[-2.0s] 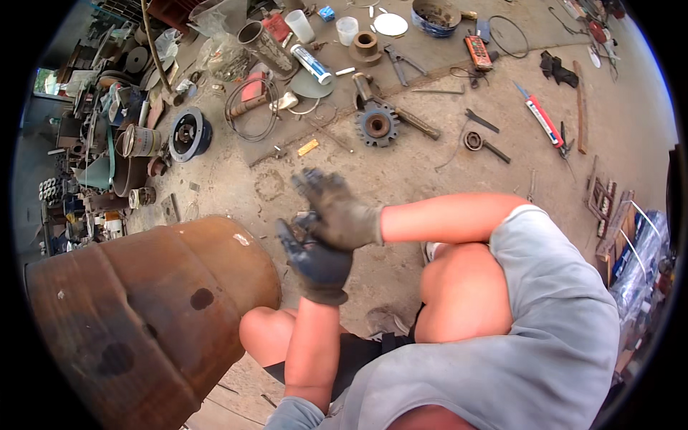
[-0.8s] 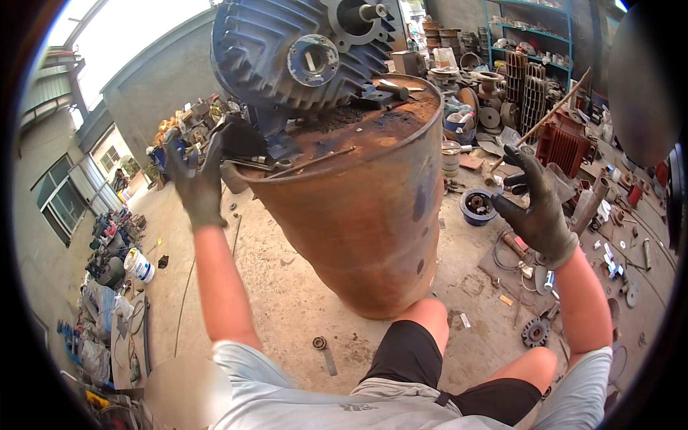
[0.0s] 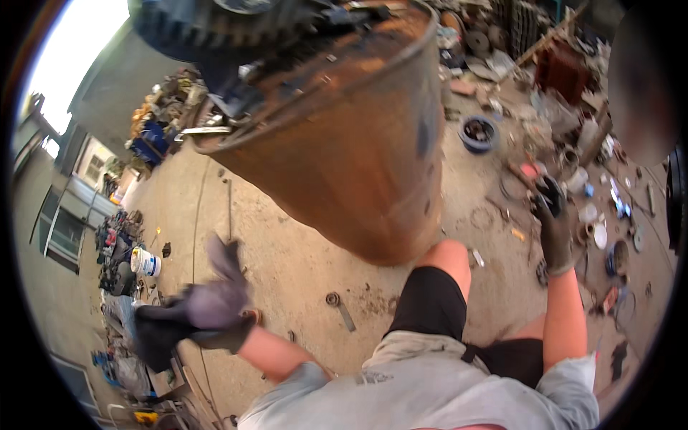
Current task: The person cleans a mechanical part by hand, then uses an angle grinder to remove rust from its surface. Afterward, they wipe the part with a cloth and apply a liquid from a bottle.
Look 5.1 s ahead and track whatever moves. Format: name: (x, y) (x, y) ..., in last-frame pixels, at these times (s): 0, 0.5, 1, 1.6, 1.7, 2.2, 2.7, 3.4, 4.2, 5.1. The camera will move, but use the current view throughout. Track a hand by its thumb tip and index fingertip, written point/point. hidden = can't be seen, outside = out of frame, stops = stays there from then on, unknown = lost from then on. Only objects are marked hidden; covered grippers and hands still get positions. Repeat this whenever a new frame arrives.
purple and black cloth rag: (199, 309) (474, 224) (487, 300) (517, 324) (508, 326) (522, 332) (533, 316) (503, 360) (550, 323) (545, 305)
left hand: (206, 264)/(174, 275) (451, 193)/(457, 174) (509, 229)/(533, 234) (540, 249)/(556, 264) (547, 263)/(560, 270) (556, 271)/(568, 268) (531, 296)/(543, 278) (529, 292)/(508, 265) (578, 295)/(569, 265) (566, 267)/(556, 268)
right hand: (539, 200)/(544, 179) (548, 215)/(518, 196) (513, 263)/(528, 241) (549, 312)/(562, 295) (554, 308)/(567, 293) (562, 283)/(565, 267) (501, 320)/(499, 309) (527, 334)/(518, 312) (570, 281)/(559, 263) (549, 267)/(551, 253)

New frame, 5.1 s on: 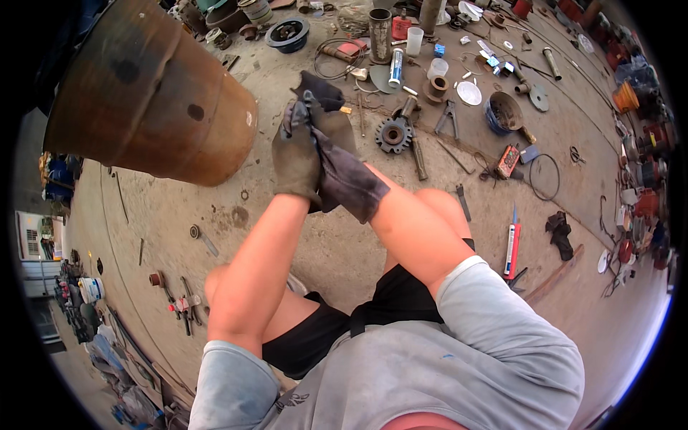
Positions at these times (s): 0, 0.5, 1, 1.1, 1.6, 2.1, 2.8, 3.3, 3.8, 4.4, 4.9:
purple and black cloth rag: (340, 167) (276, 189) (264, 160) (304, 147) (309, 137) (323, 160) (242, 189) (237, 204) (277, 188) (287, 177) (285, 193)
left hand: (305, 106)/(316, 115) (282, 120)/(305, 115) (241, 120)/(280, 104) (250, 119)/(291, 104) (261, 119)/(314, 102) (298, 141)/(272, 110) (197, 169)/(206, 142) (170, 181)/(190, 142) (225, 172)/(216, 139) (253, 178)/(257, 173) (242, 169)/(256, 172)
right hand: (302, 117)/(306, 101) (290, 146)/(292, 120) (283, 150)/(280, 137) (287, 142)/(282, 130) (289, 138)/(295, 98) (284, 155)/(272, 138) (292, 185)/(272, 127) (293, 183)/(280, 172) (295, 165)/(283, 173) (309, 154)/(295, 147) (322, 151)/(320, 102)

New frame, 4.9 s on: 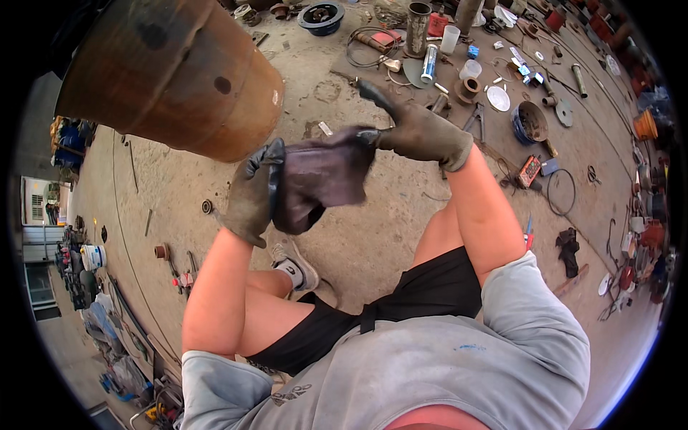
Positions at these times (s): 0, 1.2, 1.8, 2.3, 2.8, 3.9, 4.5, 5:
purple and black cloth rag: (320, 177) (295, 193) (266, 130) (349, 158) (329, 211) (419, 168) (444, 181) (452, 202)
clear plastic bottle with red cap: (184, 279) (184, 279) (184, 279) (201, 255) (226, 225) (428, 101) (418, 152) (423, 146)
left hand: (278, 148)/(291, 152) (252, 141)/(270, 143) (291, 170)/(292, 150) (185, 232)/(174, 237) (209, 233)/(206, 228) (412, 129)/(406, 122) (427, 162)/(423, 169) (429, 148)/(425, 162)
right hand: (365, 139)/(365, 90) (318, 177)/(305, 179) (271, 132)/(267, 112) (348, 112)/(341, 95) (318, 181)/(318, 189) (420, 150)/(412, 159) (445, 170)/(448, 178) (452, 190)/(454, 196)

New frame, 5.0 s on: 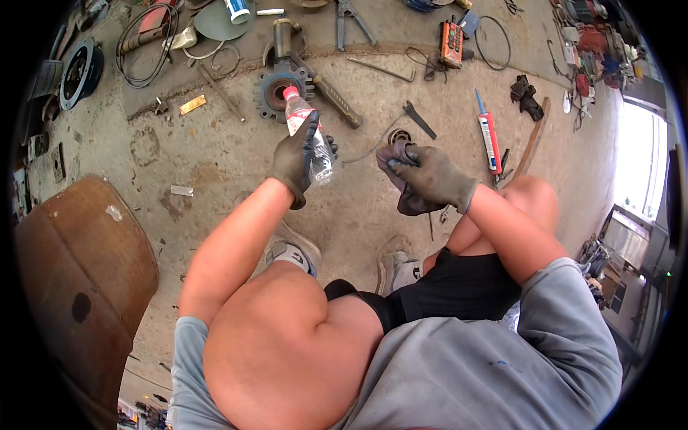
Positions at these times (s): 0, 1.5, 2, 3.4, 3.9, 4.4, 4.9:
purple and black cloth rag: (400, 177) (290, 106) (302, 95) (327, 142) (337, 113) (291, 112) (310, 161)
clear plastic bottle with red cap: (307, 133) (231, 178) (215, 173) (183, 168) (184, 159) stops
left hand: (314, 115)/(321, 129) (253, 178)/(241, 176) (237, 164)/(210, 158) (202, 154)/(177, 155) (203, 146)/(178, 147) (208, 150)/(184, 149) (215, 167)/(181, 164)
right hand: (392, 167)/(394, 159) (307, 113)/(300, 100) (315, 102)/(299, 93) (292, 113)/(283, 103) (307, 96)/(302, 92) (286, 125)/(290, 106) (284, 141)/(285, 131)

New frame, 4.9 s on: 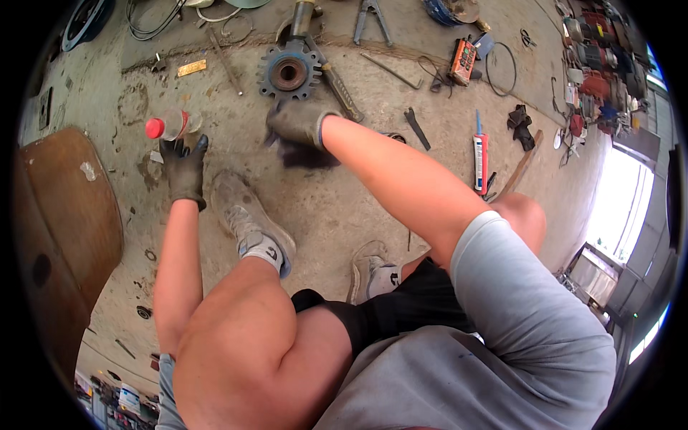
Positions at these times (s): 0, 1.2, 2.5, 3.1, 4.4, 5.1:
purple and black cloth rag: (301, 150) (299, 138) (283, 104) (310, 115) (321, 129) (329, 116)
clear plastic bottle with red cap: (175, 125) (175, 125) (175, 125) (174, 117) (257, 42) (202, 113)
left hand: (201, 140)/(166, 131) (261, 160)/(230, 136) (257, 166)/(231, 145) (199, 114)/(167, 106) (238, 46)/(258, 28) (221, 127)/(202, 106)
right hand: (279, 124)/(281, 114) (274, 92)/(270, 85) (286, 117)/(283, 105) (310, 113)/(313, 109) (326, 100)/(314, 86) (319, 74)/(303, 60)

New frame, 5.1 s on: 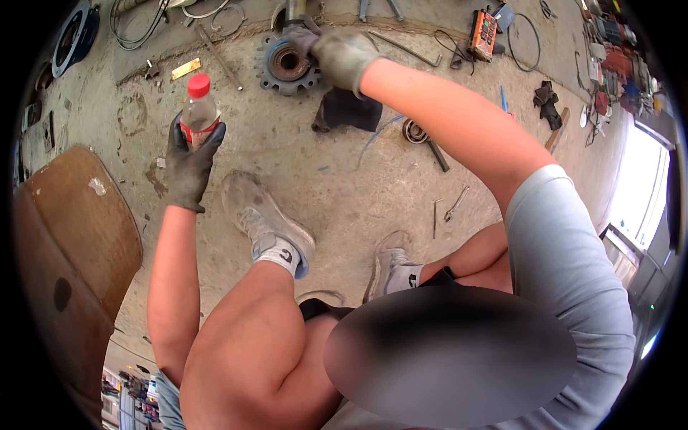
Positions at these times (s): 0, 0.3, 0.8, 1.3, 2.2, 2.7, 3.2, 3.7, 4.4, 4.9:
purple and black cloth rag: (342, 103) (332, 94) (339, 93) (339, 89) (327, 94) (332, 98) (335, 104) (300, 96) (281, 87) (278, 88)
clear plastic bottle with red cap: (199, 116) (186, 146) (183, 159) (184, 170) (191, 168) (190, 172) (190, 171) (187, 169) (190, 160) (195, 145)
left hand: (222, 127)/(200, 108) (208, 152)/(183, 135) (206, 163)/(179, 149) (208, 174)/(184, 161) (216, 171)/(193, 158) (213, 175)/(194, 163) (213, 173)/(191, 161) (212, 171)/(190, 158) (216, 165)/(192, 152) (220, 150)/(198, 137)
right hand: (326, 58)/(308, 44) (332, 62)/(321, 49) (324, 57)/(307, 37) (327, 47)/(312, 39) (335, 77)/(323, 53) (342, 80)/(320, 55) (328, 64)/(320, 50) (306, 113)/(294, 87) (304, 103)/(292, 85) (300, 106)/(290, 95)

